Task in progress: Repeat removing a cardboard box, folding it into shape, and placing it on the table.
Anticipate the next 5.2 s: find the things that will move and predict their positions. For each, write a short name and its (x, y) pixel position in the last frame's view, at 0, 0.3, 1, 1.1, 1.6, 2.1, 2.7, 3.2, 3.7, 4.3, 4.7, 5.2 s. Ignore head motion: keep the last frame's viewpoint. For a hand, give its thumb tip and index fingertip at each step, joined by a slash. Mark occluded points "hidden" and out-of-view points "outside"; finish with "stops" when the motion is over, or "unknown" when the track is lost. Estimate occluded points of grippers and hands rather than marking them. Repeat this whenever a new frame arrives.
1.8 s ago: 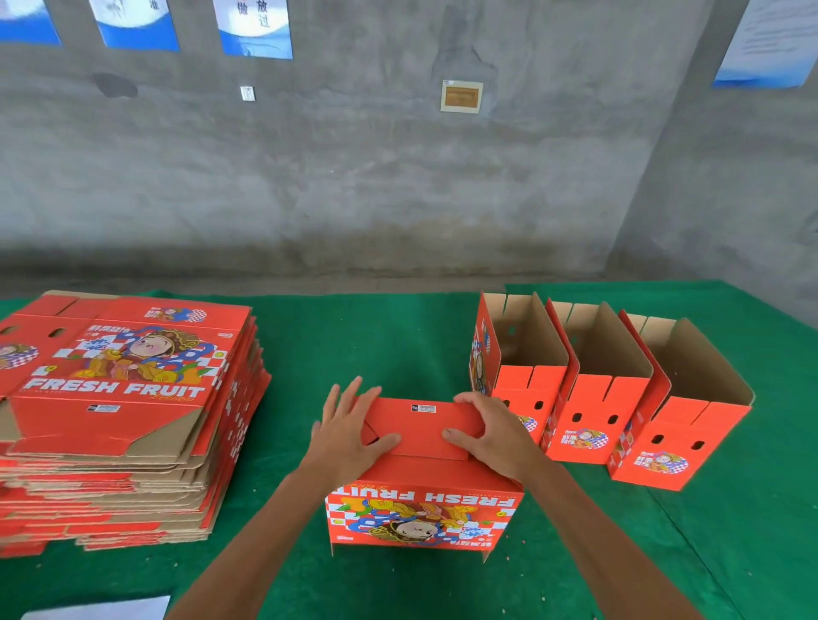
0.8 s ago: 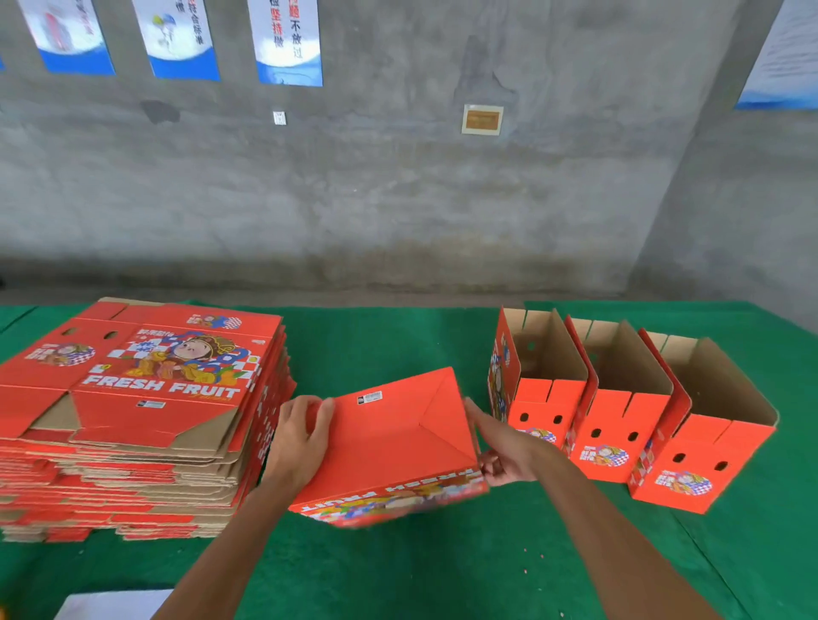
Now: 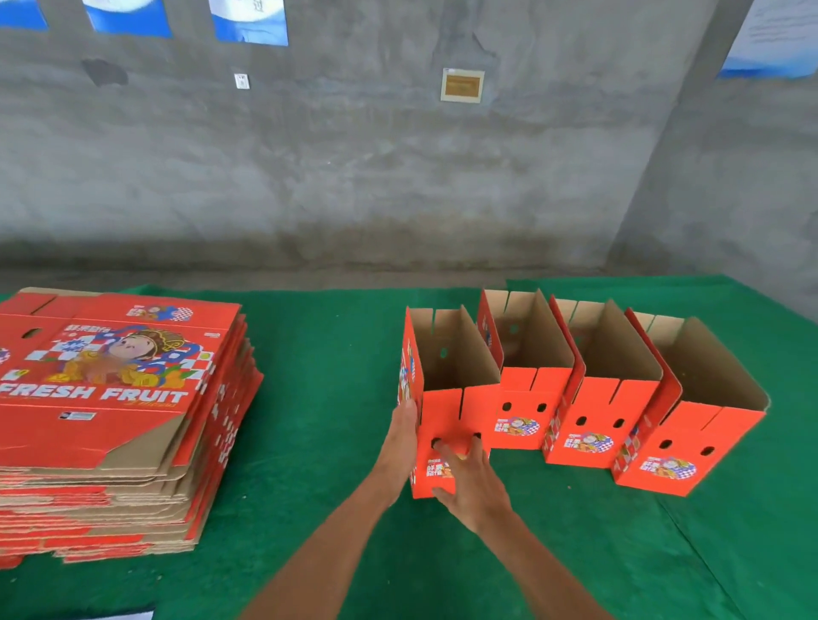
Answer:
red fruit box: (450, 399) (461, 367) (489, 355) (489, 355) (476, 366) stops
red fruit box: (102, 373) (102, 373) (102, 373) (102, 373) (102, 373) (104, 381) (104, 368) (163, 341) (340, 340) (401, 491) (412, 513) (422, 526)
left hand: (414, 403)/(437, 411) (438, 372)/(445, 377) (468, 360)/(472, 358) (465, 364)/(478, 363) (256, 380)/(253, 360) (115, 443)/(33, 404) (104, 439)/(104, 421) (168, 345)/(176, 327) (324, 247)/(329, 223) (374, 412)/(372, 349) (340, 477)/(339, 498) (342, 533)/(337, 506)
right hand: (434, 485)/(436, 440) (452, 456)/(449, 415) (480, 438)/(476, 402) (478, 436)/(474, 404) (306, 393)/(309, 374) (153, 422)/(171, 421) (116, 452)/(128, 458) (261, 356)/(262, 340) (437, 298)/(416, 306) (508, 432)/(499, 426) (509, 429)/(496, 428) (532, 435)/(508, 433)

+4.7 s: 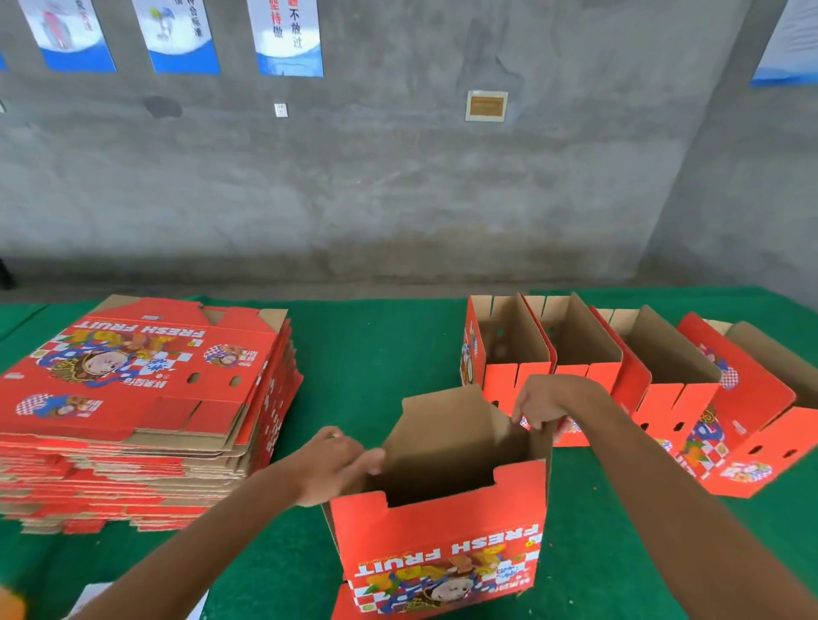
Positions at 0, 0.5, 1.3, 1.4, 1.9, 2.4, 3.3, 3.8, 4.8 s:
red fruit box: (441, 505) (451, 518) (416, 497) (415, 496) (413, 509) (416, 510) (389, 488) (410, 415) (462, 354)
left hand: (382, 452)/(379, 475) (384, 500)/(378, 482) (379, 479)/(388, 440) (386, 479)/(388, 442) (348, 448)/(365, 438) (384, 479)/(363, 439) (311, 450)/(324, 467) (369, 412)/(395, 418) (441, 350)/(453, 358)
right hand: (533, 419)/(521, 420) (555, 426)/(532, 425) (470, 411)/(461, 423) (456, 434)/(444, 420) (463, 444)/(445, 434) (436, 467)/(446, 426) (455, 419)/(461, 448) (411, 487)/(401, 447) (452, 422)/(446, 389)

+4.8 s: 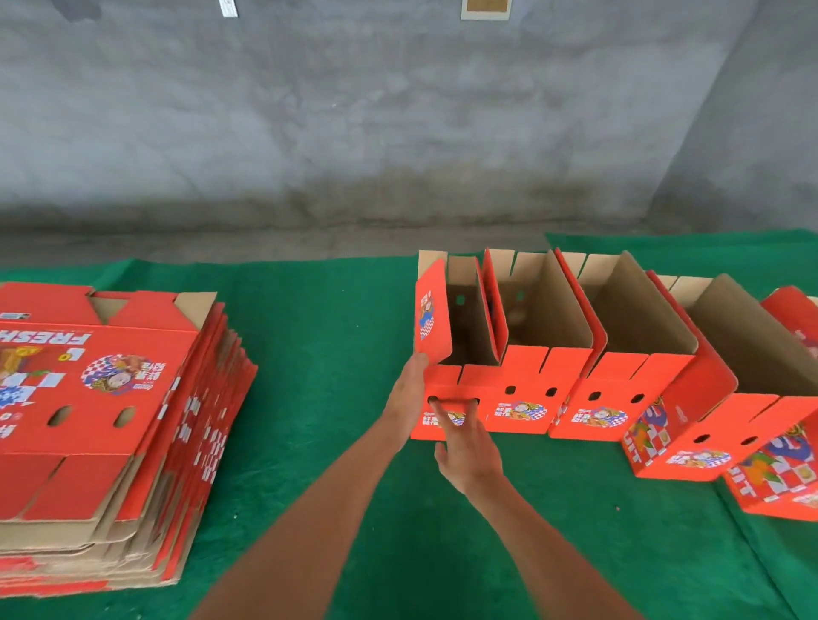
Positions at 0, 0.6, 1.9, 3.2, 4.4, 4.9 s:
red fruit box: (83, 390) (83, 390) (49, 395) (360, 412) (414, 540) (417, 573)
left hand: (426, 355)/(444, 359) (324, 390)/(322, 373) outside/(8, 488) (27, 560)/(145, 491) (192, 584)/(222, 496) outside/(217, 562)
right hand: (441, 440)/(434, 395) (351, 410)/(354, 385) (140, 458)/(165, 468) (608, 379)/(540, 369) (539, 477)/(540, 445) (571, 467)/(571, 495)

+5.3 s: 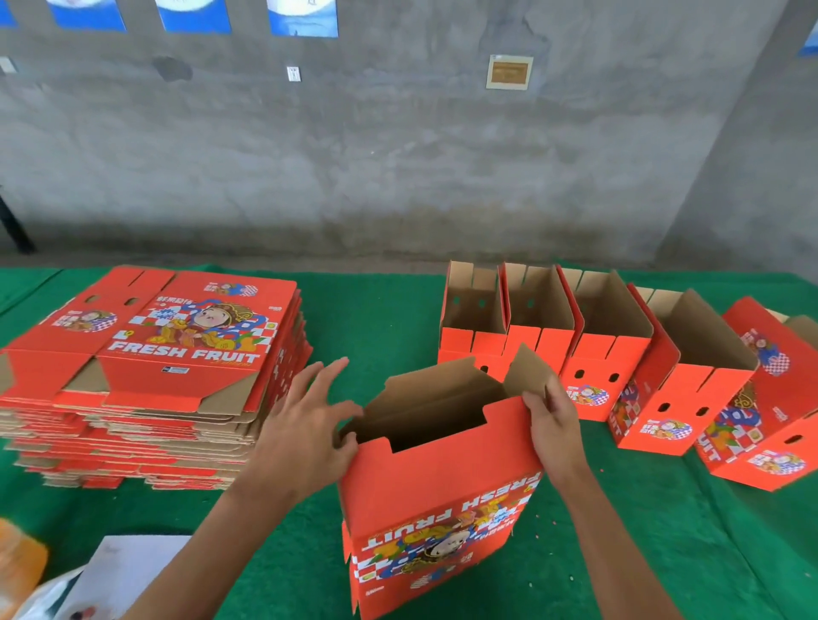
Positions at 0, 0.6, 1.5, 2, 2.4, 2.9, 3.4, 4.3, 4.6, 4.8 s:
red fruit box: (437, 483) (428, 471) (430, 481) (424, 484) (355, 478) (322, 389) (391, 317) (468, 305) (495, 312) (491, 310)
left hand: (354, 435)/(363, 414) (382, 438)/(382, 372) (406, 425)/(387, 394) (373, 401)/(358, 395) (295, 416)/(287, 411) (323, 397)/(338, 394) (369, 332)/(383, 337) (444, 337)/(455, 339) (469, 347)/(471, 343) (465, 346)/(466, 342)
right hand: (526, 393)/(525, 362) (474, 422)/(464, 409) (456, 418)/(475, 391) (514, 394)/(498, 450) (440, 385)/(444, 438) (364, 413)/(361, 390) (396, 398)/(394, 368) (472, 395)/(460, 366) (492, 405)/(484, 380) (490, 401)/(479, 381)

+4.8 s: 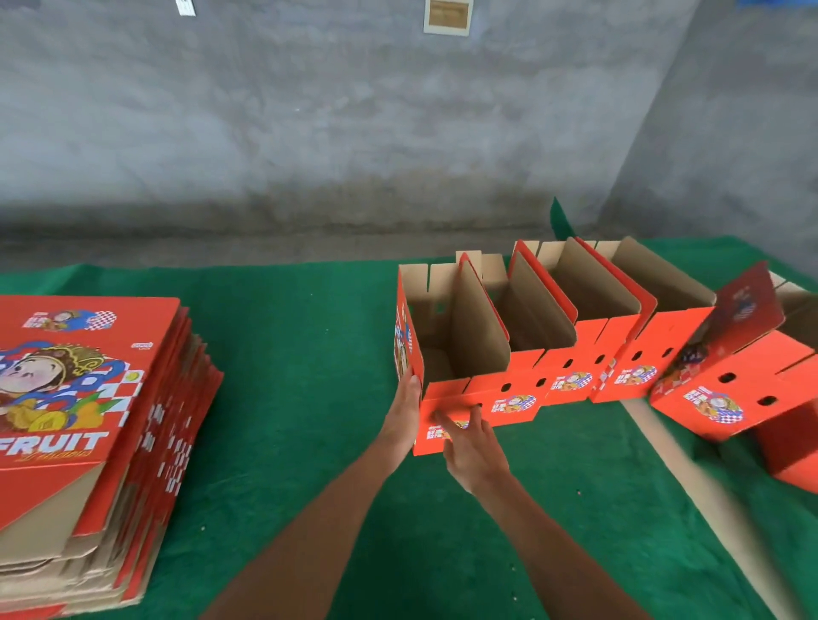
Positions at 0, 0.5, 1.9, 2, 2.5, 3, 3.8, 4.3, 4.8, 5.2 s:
red fruit box: (58, 403) (58, 403) (186, 373) (235, 368) (333, 444) (375, 567) (369, 579) (374, 597) (396, 569) (387, 607)
left hand: (416, 376)/(417, 364) (314, 432)/(318, 412) (15, 333)/outside (79, 294)/(55, 284) (373, 341)/(301, 367) (408, 482)/(395, 419) outside outside outside/(296, 543) outside/(239, 545)
right hand: (451, 438)/(436, 410) (442, 451)/(434, 447) (274, 411)/(266, 389) (335, 422)/(329, 387) (498, 504)/(532, 474) (501, 538)/(477, 479) (479, 524)/(452, 448) (552, 536)/(624, 460) (446, 618)/(437, 560) (469, 605)/(460, 566)

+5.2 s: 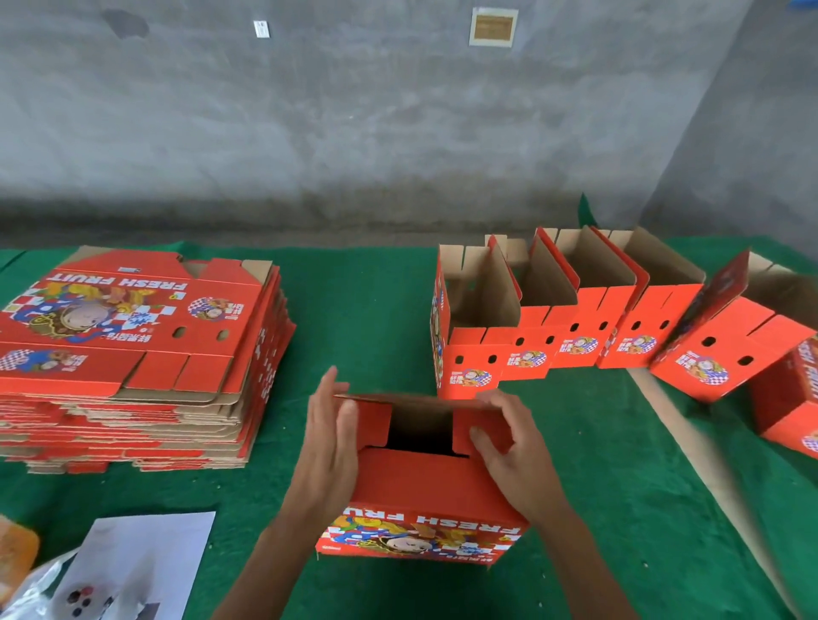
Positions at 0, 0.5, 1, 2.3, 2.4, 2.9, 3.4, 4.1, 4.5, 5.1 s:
red fruit box: (419, 479) (420, 489) (418, 494) (623, 446) (648, 450) (736, 431) (688, 401) (679, 384) (709, 384) (752, 387)
green felt table cloth: (773, 486) (773, 486) (773, 486) (773, 486) (773, 486) (773, 486) (773, 486) (773, 486) outside outside
left hand: (351, 406)/(343, 370) (414, 464)/(381, 396) (369, 421)/(350, 401) (550, 440)/(562, 442) (582, 451)/(594, 453) (678, 434)/(726, 465) (633, 421)/(673, 442) (688, 414)/(669, 411) (714, 417)/(700, 415) (769, 422)/(749, 415)
right hand: (476, 433)/(471, 402) (446, 457)/(484, 406) (514, 415)/(498, 456) (574, 504)/(578, 457) (603, 528)/(602, 474) (669, 512)/(680, 470) (642, 480)/(640, 456) (790, 542)/(808, 507) (800, 555)/(788, 538) outside/(776, 602)

